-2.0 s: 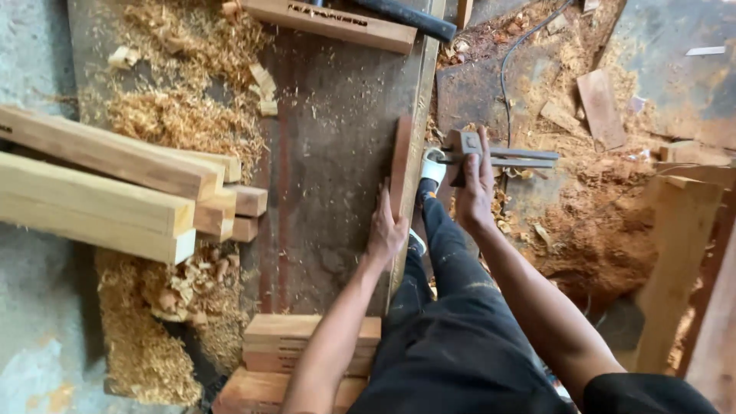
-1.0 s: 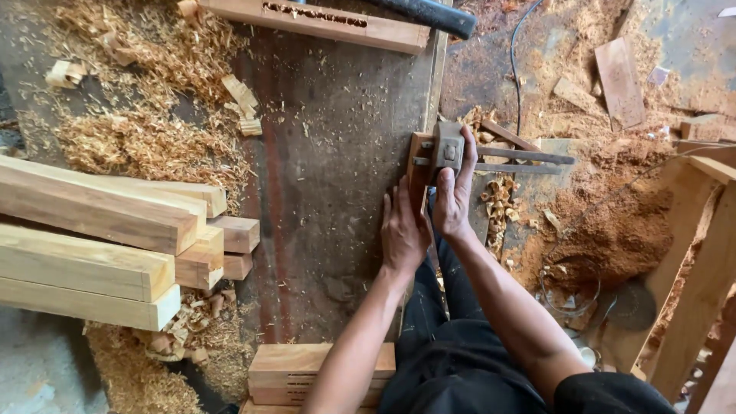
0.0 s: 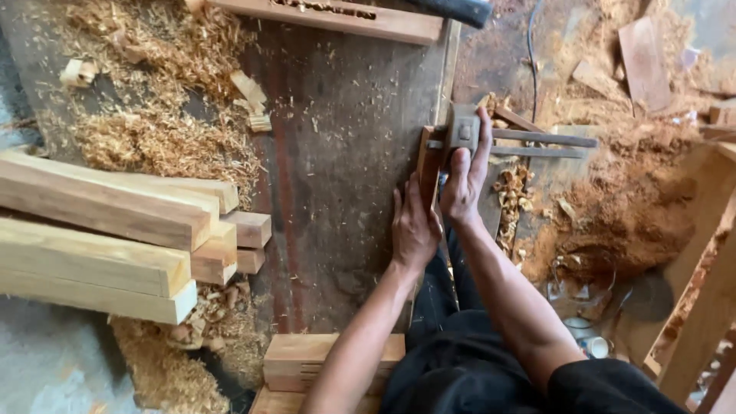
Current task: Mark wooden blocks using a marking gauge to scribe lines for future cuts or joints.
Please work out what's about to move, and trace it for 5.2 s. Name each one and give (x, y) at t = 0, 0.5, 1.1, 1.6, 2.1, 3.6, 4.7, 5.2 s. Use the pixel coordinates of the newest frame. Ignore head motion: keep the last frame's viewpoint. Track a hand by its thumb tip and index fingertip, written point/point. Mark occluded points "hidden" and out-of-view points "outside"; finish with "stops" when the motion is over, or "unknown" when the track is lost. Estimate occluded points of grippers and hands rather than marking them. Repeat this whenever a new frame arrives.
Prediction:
wooden marking gauge with two beams: (470, 137) (471, 131) (577, 209) outside outside outside outside outside
reddish mortised wooden block: (429, 184) (429, 185) (443, 262) outside outside outside outside (435, 412)
left hand: (428, 212)/(416, 172) (427, 211)/(416, 173) (445, 188)/(425, 142) outside/(458, 326) outside outside (484, 405)/(432, 383) (443, 296)/(449, 286)
right hand: (465, 151)/(484, 109) (468, 144)/(487, 102) (601, 208)/(610, 174) outside/(617, 380) outside outside outside/(501, 380) outside/(527, 388)

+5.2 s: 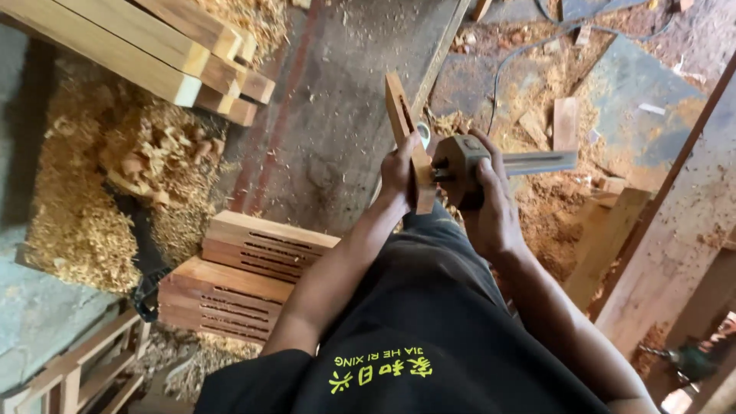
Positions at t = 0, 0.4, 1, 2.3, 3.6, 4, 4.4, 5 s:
wooden marking gauge with two beams: (469, 168) (460, 177) (454, 171) (531, 180) (483, 158) (434, 205) (457, 193) (473, 104)
reddish mortised wooden block: (411, 144) (408, 143) (407, 143) (416, 131) outside stops
reddish mortised wooden block: (278, 231) (278, 231) (278, 231) (278, 231) (279, 209) (293, 210) (280, 184) (360, 94)
left hand: (416, 135)/(417, 149) (417, 132)/(417, 146) (416, 133)/(418, 148) (433, 134)/(431, 137) (329, 216)/(305, 208) (291, 193)/(253, 228) (281, 169)/(241, 190) (368, 101)/(342, 41)
right hand: (490, 161)/(479, 128) (468, 166)/(463, 131) (454, 153)/(451, 130) (547, 167)/(539, 152) (519, 143)/(487, 129) (456, 180)/(434, 192) (482, 174)/(453, 181) (509, 104)/(505, 64)

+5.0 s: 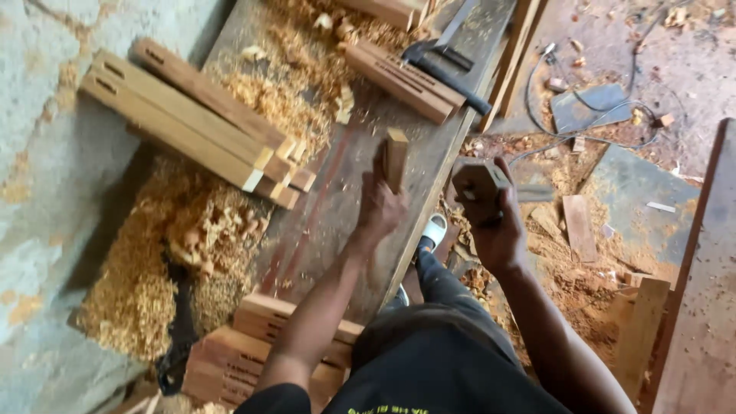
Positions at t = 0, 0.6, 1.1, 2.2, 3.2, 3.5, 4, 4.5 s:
wooden marking gauge with two beams: (482, 190) (475, 148) (491, 135) (518, 128) (475, 179) (475, 186) (469, 183) (477, 201)
reddish mortised wooden block: (391, 184) (429, 243) (440, 247) (452, 175) (440, 170) (443, 173) (440, 187) (453, 176)
left hand: (398, 188)/(380, 146) (457, 206)/(433, 144) (455, 219)/(447, 148) (454, 174)/(442, 143) (420, 171)/(428, 152) (431, 180)/(430, 170) (431, 200)/(431, 190) (439, 192)/(436, 183)
right hand: (510, 189)/(504, 162) (472, 159)/(487, 111) (493, 150)/(504, 103) (554, 127)/(538, 93) (475, 179)/(480, 148) (473, 186)/(476, 157) (477, 185)/(481, 157) (484, 207)/(489, 174)

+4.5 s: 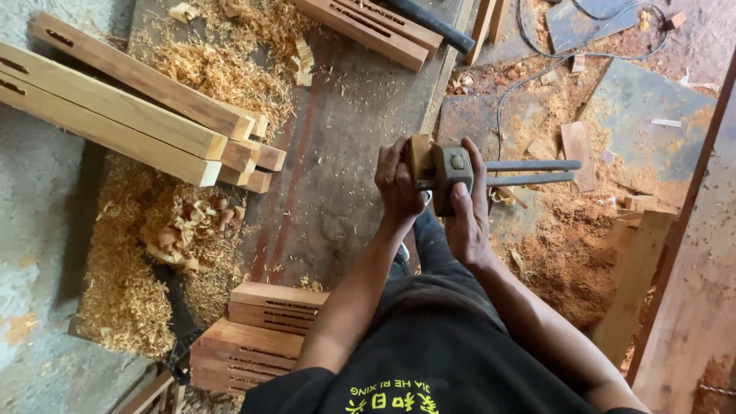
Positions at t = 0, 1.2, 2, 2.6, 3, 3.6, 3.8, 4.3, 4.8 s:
wooden marking gauge with two beams: (458, 176) (460, 177) (462, 218) (453, 241) (451, 238) (450, 252) (466, 258) (489, 143) (453, 83)
reddish mortised wooden block: (421, 163) (421, 162) (412, 227) (409, 206) (408, 203) (409, 207) (406, 212) (418, 150) (417, 131)
left hand: (412, 170)/(410, 158) (418, 174)/(409, 155) (417, 202)/(417, 205) (412, 194)/(394, 184) (411, 192)/(394, 183) (408, 194)/(393, 186) (420, 194)/(397, 192) (417, 176)/(411, 145) (417, 150)/(411, 119)
right hand: (466, 183)/(470, 140) (463, 178)/(466, 137) (433, 240)/(470, 182) (452, 241)/(448, 204) (448, 237)/(446, 204) (450, 246)/(444, 211) (476, 252)/(467, 221) (492, 141)/(502, 120) (450, 88)/(463, 66)

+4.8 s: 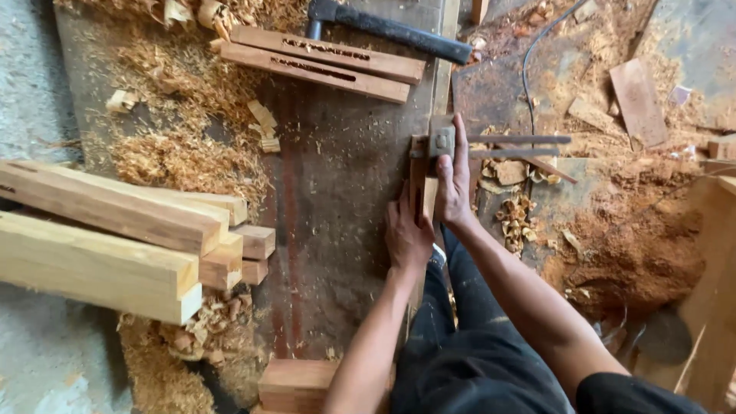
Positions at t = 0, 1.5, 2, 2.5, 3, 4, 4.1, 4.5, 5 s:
wooden marking gauge with two beams: (450, 145) (443, 138) (444, 120) (545, 195) (468, 306) (460, 385) (451, 385) (448, 379) (449, 371)
reddish mortised wooden block: (417, 193) (418, 187) (419, 187) (419, 220) (399, 284) (407, 307) (399, 307) (400, 313) (405, 318)
left hand: (423, 216)/(407, 181) (422, 218)/(404, 181) (421, 211)/(403, 179) (426, 174)/(407, 134) (405, 316)/(379, 236) (382, 305)/(389, 269) (379, 310)/(387, 272) (372, 316)/(383, 279) (375, 319)/(389, 283)
right hand: (446, 156)/(460, 117) (442, 154)/(452, 115) (451, 126)/(459, 92) (567, 196)/(581, 155) (501, 319)/(490, 249) (458, 403)/(456, 329) (457, 402)/(453, 331) (457, 400)/(455, 324) (458, 388)/(457, 311)

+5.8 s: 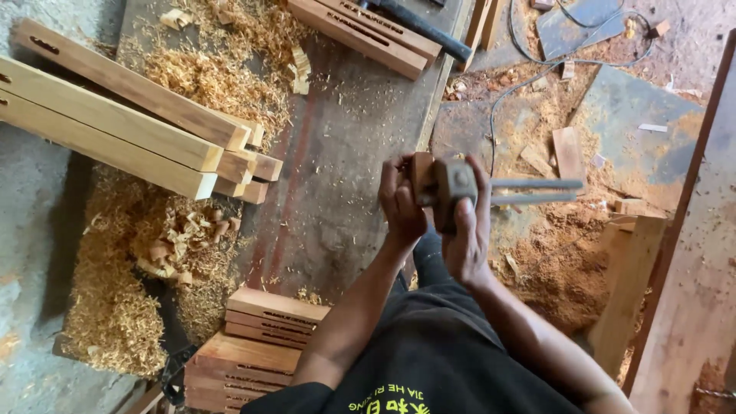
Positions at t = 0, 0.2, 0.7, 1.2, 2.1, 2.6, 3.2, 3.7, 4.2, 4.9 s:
wooden marking gauge with two beams: (459, 192) (463, 196) (471, 184) (449, 180) (453, 250) (438, 252) (436, 256) (502, 278) (497, 177) (480, 155)
reddish mortised wooden block: (423, 181) (425, 181) (431, 197) (415, 205) (400, 208) (396, 210) (395, 212) (400, 215) (413, 169) (401, 175)
left hand: (406, 183)/(417, 157) (408, 181)/(416, 154) (406, 197)/(425, 178) (401, 211)/(409, 181) (402, 202)/(390, 192) (398, 199)/(388, 191) (395, 201)/(384, 195) (413, 198)/(387, 199) (410, 203)/(399, 171) (405, 176)/(392, 146)
right hand: (471, 198)/(475, 154) (472, 208)/(477, 162) (481, 202)/(491, 155) (459, 188)/(460, 146) (467, 244)/(458, 204) (439, 253)/(433, 216) (437, 252)/(434, 218) (522, 278)/(513, 241) (500, 175)/(508, 153) (484, 149)/(492, 130)

